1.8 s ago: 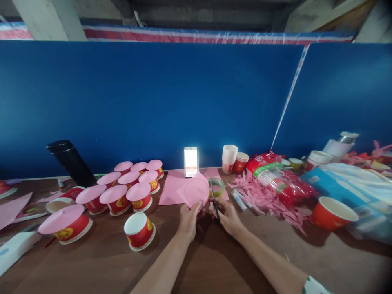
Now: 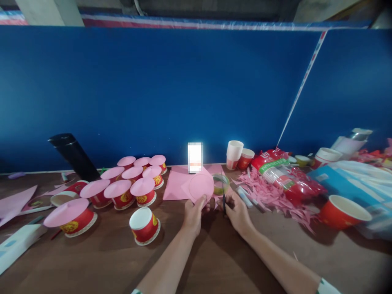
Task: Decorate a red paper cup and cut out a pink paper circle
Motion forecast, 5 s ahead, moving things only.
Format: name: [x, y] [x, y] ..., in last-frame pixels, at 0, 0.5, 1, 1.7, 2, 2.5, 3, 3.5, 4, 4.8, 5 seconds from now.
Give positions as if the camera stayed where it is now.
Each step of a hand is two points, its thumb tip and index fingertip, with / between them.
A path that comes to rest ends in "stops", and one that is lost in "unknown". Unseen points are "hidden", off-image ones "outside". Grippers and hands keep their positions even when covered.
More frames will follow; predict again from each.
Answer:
right hand: [221, 202]/[227, 203] [217, 202]/[219, 193] [216, 205]/[214, 197] [215, 205]/[213, 201] stops

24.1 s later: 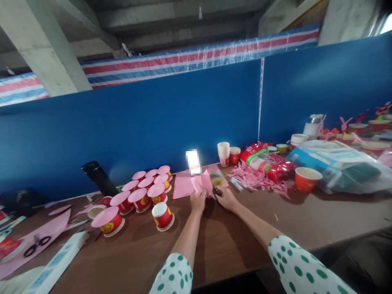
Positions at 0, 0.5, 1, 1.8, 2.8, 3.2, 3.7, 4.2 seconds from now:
left hand: [206, 189]/[206, 191] [206, 189]/[204, 189] [204, 189]/[201, 187] [204, 189]/[202, 188] [205, 190]/[203, 188] [206, 190]/[203, 188] [205, 190]/[201, 188] [200, 188]/[199, 188]

